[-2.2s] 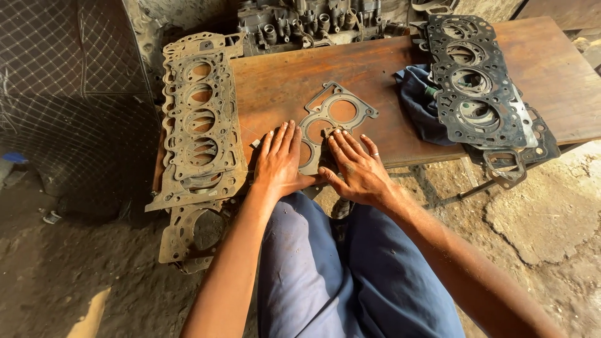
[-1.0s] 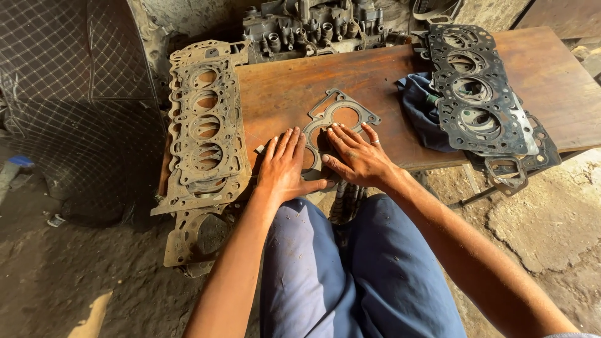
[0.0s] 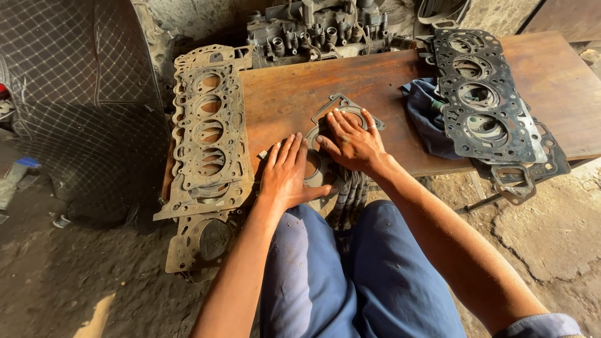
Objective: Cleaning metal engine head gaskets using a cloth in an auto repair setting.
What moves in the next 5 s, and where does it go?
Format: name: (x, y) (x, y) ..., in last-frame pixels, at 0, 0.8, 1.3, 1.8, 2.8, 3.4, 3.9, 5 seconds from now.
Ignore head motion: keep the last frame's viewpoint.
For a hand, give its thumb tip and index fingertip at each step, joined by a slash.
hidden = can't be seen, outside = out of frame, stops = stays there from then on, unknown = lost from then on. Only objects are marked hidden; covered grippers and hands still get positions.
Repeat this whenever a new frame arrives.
silver three-bore head gasket: (325, 142) (324, 142) (325, 142) (325, 142) (345, 130) stops
dirty striped cloth: (349, 191) (349, 194) (345, 204) (343, 215) (346, 208) (346, 207) (346, 204) (339, 215)
left hand: (334, 193)/(305, 141) (334, 193)/(304, 141) (334, 192)/(305, 141) (317, 190)/(295, 139) (334, 191)/(294, 138) (331, 189)/(294, 138) stops
right hand: (318, 140)/(330, 115) (333, 133)/(353, 120) (330, 152)/(347, 136) (322, 164)/(340, 143) (328, 166)/(343, 141) (320, 160)/(328, 136) (318, 157)/(327, 131) (329, 193)/(327, 172)

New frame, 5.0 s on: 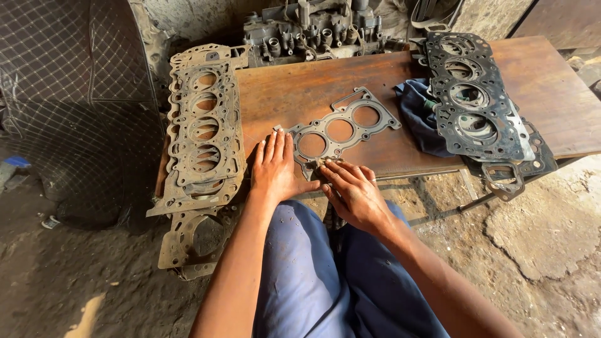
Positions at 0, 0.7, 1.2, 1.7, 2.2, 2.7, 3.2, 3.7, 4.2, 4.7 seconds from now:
silver three-bore head gasket: (339, 131) (339, 130) (340, 130) (348, 114) (373, 78) (432, 80) (472, 87) (463, 88) stops
dirty striped cloth: (332, 211) (337, 197) (348, 195) (363, 208) (373, 211) (402, 202) (438, 189) (423, 177) (363, 160) (338, 146)
left hand: (323, 190)/(288, 137) (327, 190)/(289, 137) (328, 188)/(316, 154) (339, 156)/(327, 139) (330, 106)/(362, 118) (406, 121)/(399, 125) (439, 136)/(435, 131) (441, 154)/(440, 151) (362, 139)/(358, 138) (331, 91)/(347, 80)
right hand: (323, 189)/(321, 169) (350, 179)/(338, 168) (355, 177)/(353, 174) (364, 167)/(356, 174) (400, 156)/(393, 156) (461, 146)/(459, 139) (515, 127)/(513, 132) (473, 114)/(466, 120) (398, 98)/(399, 74) (331, 156)/(341, 108)

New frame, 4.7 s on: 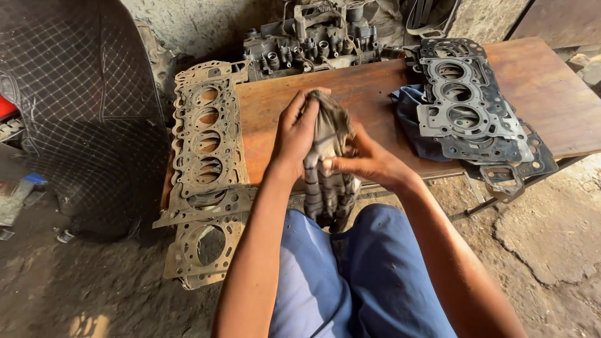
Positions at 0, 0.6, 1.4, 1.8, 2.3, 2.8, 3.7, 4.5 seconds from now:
dirty striped cloth: (330, 155) (315, 151) (362, 167) (324, 160) (335, 150) (355, 156) (345, 180) (389, 186)
rusty four-bore head gasket: (208, 130) (208, 130) (208, 130) (208, 130) (208, 130) (208, 130) (207, 127) (305, 125)
left hand: (319, 103)/(335, 92) (239, 60)/(254, 54) (280, 104)/(290, 99) (298, 84)/(309, 81) (285, 88)/(299, 79) (282, 129)/(269, 123) (237, 151)/(214, 154) (340, 158)/(318, 155)
right hand: (323, 165)/(333, 118) (353, 203)/(356, 207) (390, 150)/(399, 170) (342, 159)/(350, 127) (366, 141)/(355, 157) (378, 111)/(369, 115) (349, 134)/(345, 150) (403, 137)/(397, 132)

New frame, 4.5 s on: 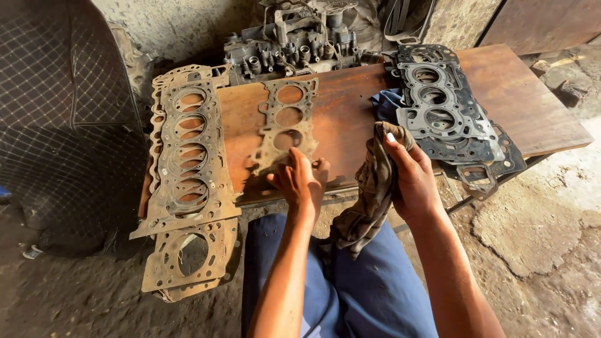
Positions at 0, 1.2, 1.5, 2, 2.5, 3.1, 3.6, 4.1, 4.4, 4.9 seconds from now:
dirty striped cloth: (373, 188) (360, 183) (361, 183) (358, 184) (355, 183) (359, 180) (356, 183) stops
rusty four-bore head gasket: (288, 129) (298, 123) (298, 124) (300, 126) (298, 126) stops
left hand: (324, 161)/(302, 158) (326, 191)/(307, 148) stops
right hand: (384, 139)/(378, 134) (340, 204)/(357, 185) (338, 208)/(359, 183) (326, 202)/(350, 179) (327, 201)/(351, 178) (329, 204)/(354, 183) stops

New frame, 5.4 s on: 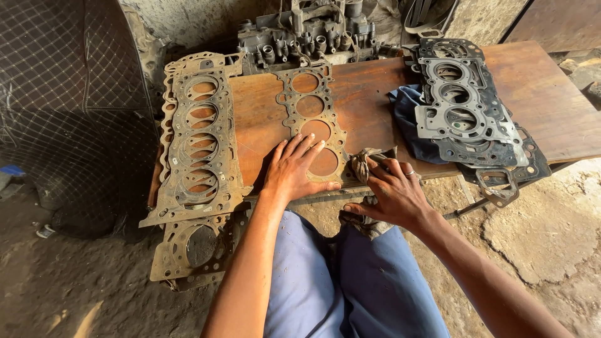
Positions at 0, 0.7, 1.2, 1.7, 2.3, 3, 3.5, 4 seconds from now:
right hand: (344, 208)/(375, 190) (346, 205)/(373, 182) (347, 205)/(372, 178) (351, 217)/(378, 191) (343, 226)/(366, 201) (330, 206)/(354, 178) (332, 217)/(358, 191) (331, 210)/(357, 185)

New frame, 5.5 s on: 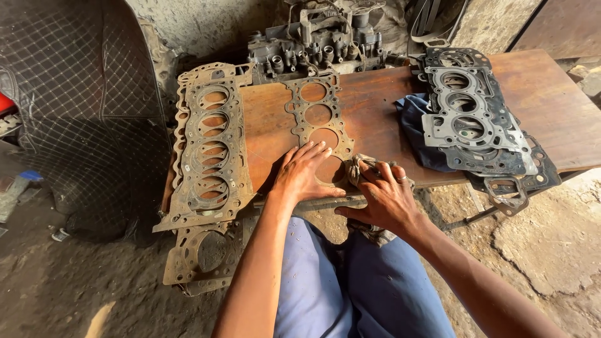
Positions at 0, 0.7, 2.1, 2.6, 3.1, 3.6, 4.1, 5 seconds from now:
dirty striped cloth: (368, 188) (369, 186) (380, 196) (382, 193) (380, 189) (380, 188) (374, 193) (374, 187)
rusty four-bore head gasket: (320, 128) (319, 128) (317, 129) (308, 134) (304, 138) (301, 139) stops
left hand: (345, 196)/(330, 151) (343, 195)/(329, 151) (352, 193)/(329, 152) (347, 199)/(326, 154) (345, 216)/(325, 157) (349, 212)/(325, 156) (349, 206)/(325, 153) (352, 201)/(324, 153)
right hand: (338, 210)/(363, 190) (334, 201)/(360, 179) (362, 199)/(378, 197) (356, 196)/(379, 179) (360, 186)/(376, 167) (361, 186)/(373, 169) (354, 196)/(370, 196) (348, 179)/(365, 181)

